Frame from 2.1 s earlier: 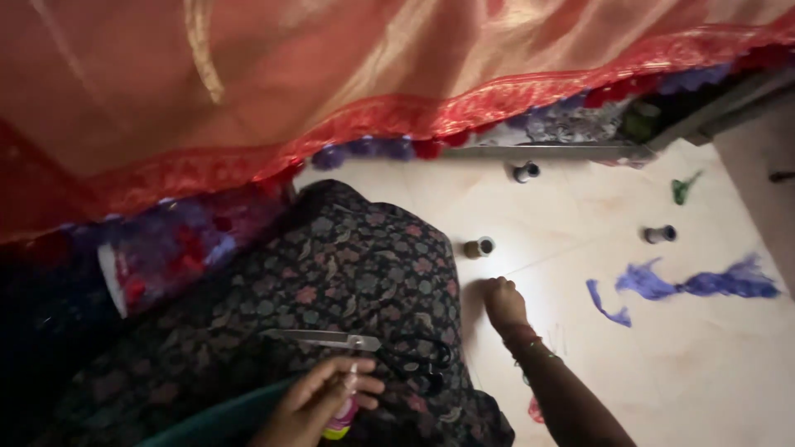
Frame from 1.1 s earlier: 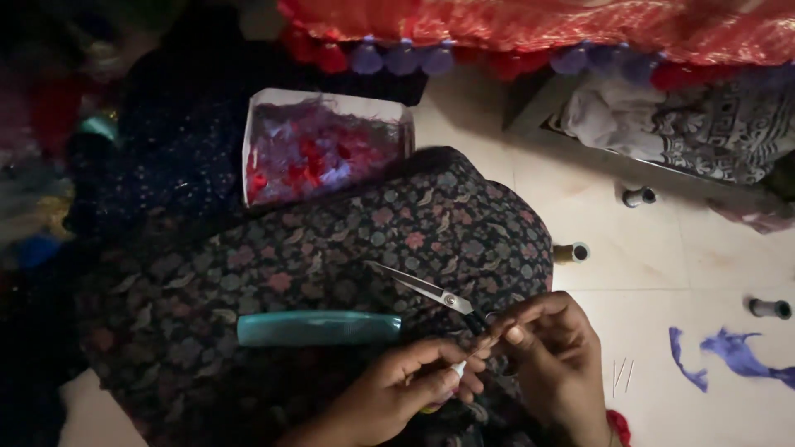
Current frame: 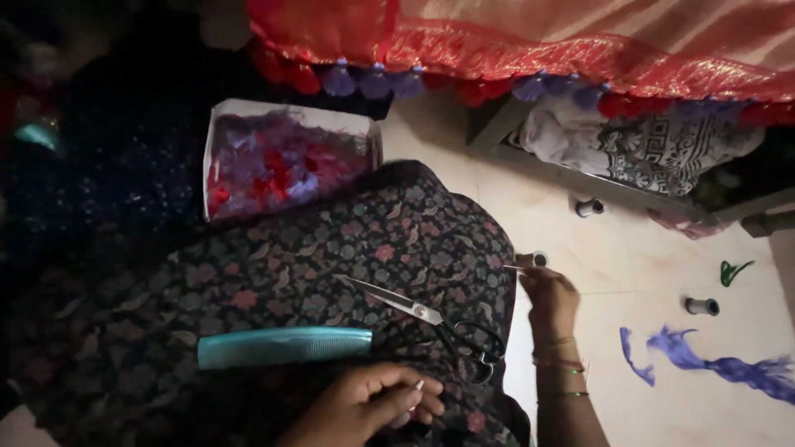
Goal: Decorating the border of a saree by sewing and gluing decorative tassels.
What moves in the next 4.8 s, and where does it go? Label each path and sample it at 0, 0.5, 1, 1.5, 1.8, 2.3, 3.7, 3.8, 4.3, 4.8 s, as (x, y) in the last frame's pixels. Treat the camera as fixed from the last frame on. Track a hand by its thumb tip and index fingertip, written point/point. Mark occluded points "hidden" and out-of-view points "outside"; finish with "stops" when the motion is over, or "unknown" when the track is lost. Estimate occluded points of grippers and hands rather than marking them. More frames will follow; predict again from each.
glue bottle with purple label and yellow base: (406, 407) (401, 407) (394, 408) (420, 357) (351, 362) (314, 362) (426, 295) (475, 254) (531, 173) (411, 204)
black-handled metal scissors: (427, 314) (427, 314) (427, 314) (427, 314) (427, 314) (488, 317) hidden hidden hidden hidden
red and gold saree with tassels: (522, 40) (522, 40) (522, 40) (522, 40) (522, 40) (522, 40) (522, 40) (522, 40) outside outside
sewing needle: (512, 267) (500, 287) (491, 309) (477, 346) hidden hidden hidden hidden hidden hidden
left hand: (415, 399)/(434, 394) (410, 391)/(428, 390) (408, 382)/(425, 382) (464, 361)/(453, 344) (393, 348)/(381, 351) (344, 342)/(345, 337) (308, 215)/(348, 210) (269, 155)/(287, 129) (267, 162)/(326, 135) (343, 206)/(374, 158)
right hand: (527, 278)/(525, 275) (514, 301)/(513, 294) (508, 318)/(511, 316) (506, 339)/(513, 338) (552, 318)/(553, 302) (482, 351)/(495, 344) (453, 312)/(449, 281) (513, 264)/(501, 230) (535, 196)/(520, 153) (393, 231)/(413, 190)

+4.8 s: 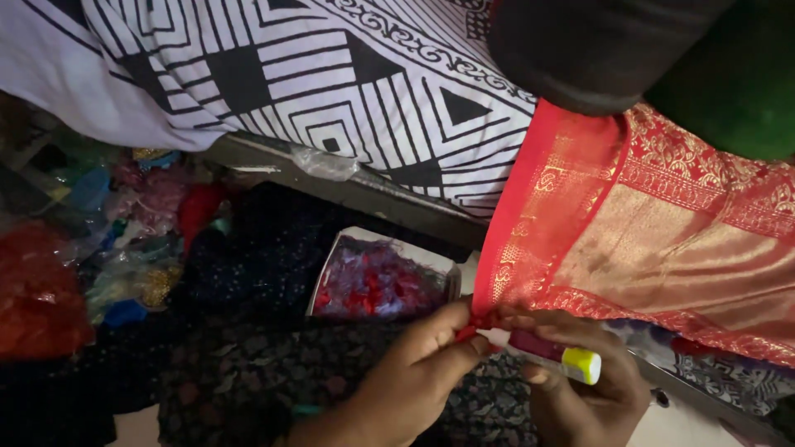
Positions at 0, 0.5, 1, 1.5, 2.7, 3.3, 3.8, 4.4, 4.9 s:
glue bottle with purple label and yellow base: (544, 351) (538, 355) (536, 354) (597, 355) (536, 392) (586, 375) (568, 372) (605, 389) (691, 398)
red and gold saree with tassels: (646, 236) (643, 235) (643, 233) (643, 236) (655, 239) (655, 242) (661, 248) (657, 244) (664, 242)
left hand: (494, 337)/(517, 307) (491, 337)/(513, 309) (490, 336)/(513, 307) (478, 340)/(504, 308) (483, 345)/(512, 312) (472, 347)/(498, 316) (464, 348)/(491, 316) (433, 310)/(451, 283) (498, 264)/(535, 297)
right hand: (531, 368)/(543, 340) (520, 367)/(538, 341) (519, 367)/(539, 339) (599, 373)/(594, 338) (514, 399)/(524, 371) (596, 390)/(580, 353) (583, 385)/(559, 350) (583, 389)/(597, 363) (690, 411)/(712, 384)

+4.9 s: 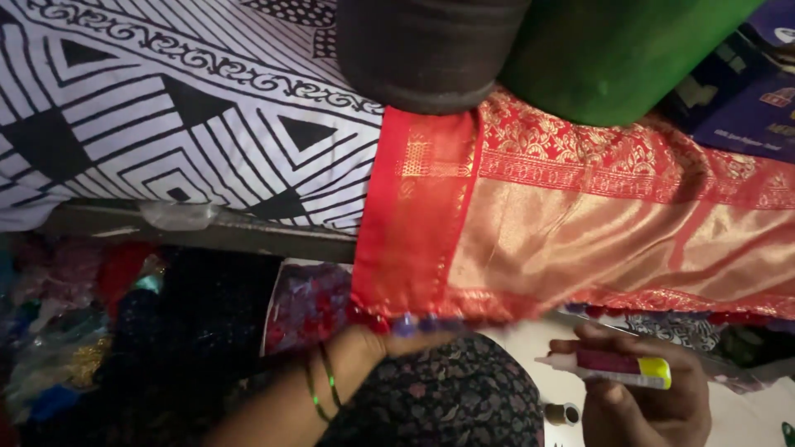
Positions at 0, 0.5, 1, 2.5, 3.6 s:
glue bottle with purple label and yellow base: (609, 366) (520, 365) (512, 366) (568, 363) (642, 394)
red and gold saree with tassels: (578, 217) (550, 234) (550, 238) hidden (563, 233)
left hand: (432, 269)/(474, 294) (464, 318)/(493, 341) (465, 340)/(510, 347) unknown
right hand: (608, 379)/(624, 349) (521, 386)/(538, 351) (511, 380)/(532, 352) (561, 374)/(580, 353) (650, 405)/(659, 395)

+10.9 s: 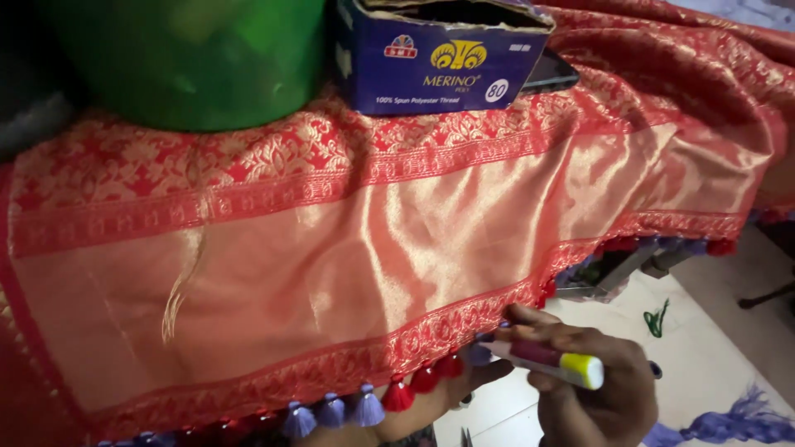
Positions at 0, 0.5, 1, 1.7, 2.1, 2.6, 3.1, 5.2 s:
glue bottle with purple label and yellow base: (547, 359) (573, 352) (600, 347) outside outside outside outside hidden
black-handled metal scissors: (466, 438) (466, 438) (466, 438) (466, 438) outside outside outside hidden
red and gold saree with tassels: (397, 236) (404, 235) (409, 235) (366, 250) stops
right hand: (545, 362)/(568, 352) (572, 359)/(594, 346) (597, 352)/(620, 345) outside outside outside outside (462, 400)/(465, 359)

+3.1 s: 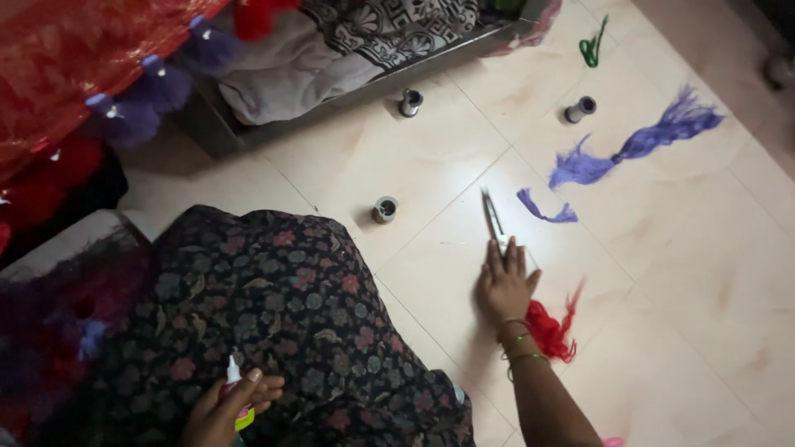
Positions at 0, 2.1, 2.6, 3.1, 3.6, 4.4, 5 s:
glue bottle with purple label and yellow base: (238, 397) hidden hidden (217, 328) (487, 197) (431, 38) (335, 75)
black-handled metal scissors: (499, 237) hidden hidden (576, 234) hidden hidden hidden
red and gold saree with tassels: (75, 62) (75, 62) (75, 62) (75, 62) (75, 62) outside outside
right hand: (485, 266)/(493, 240) (375, 231)/(367, 182) (466, 211)/(479, 169) (482, 221)/(484, 187) (487, 230)/(479, 224) (427, 90)/(418, 8) (326, 108)/(317, 48)

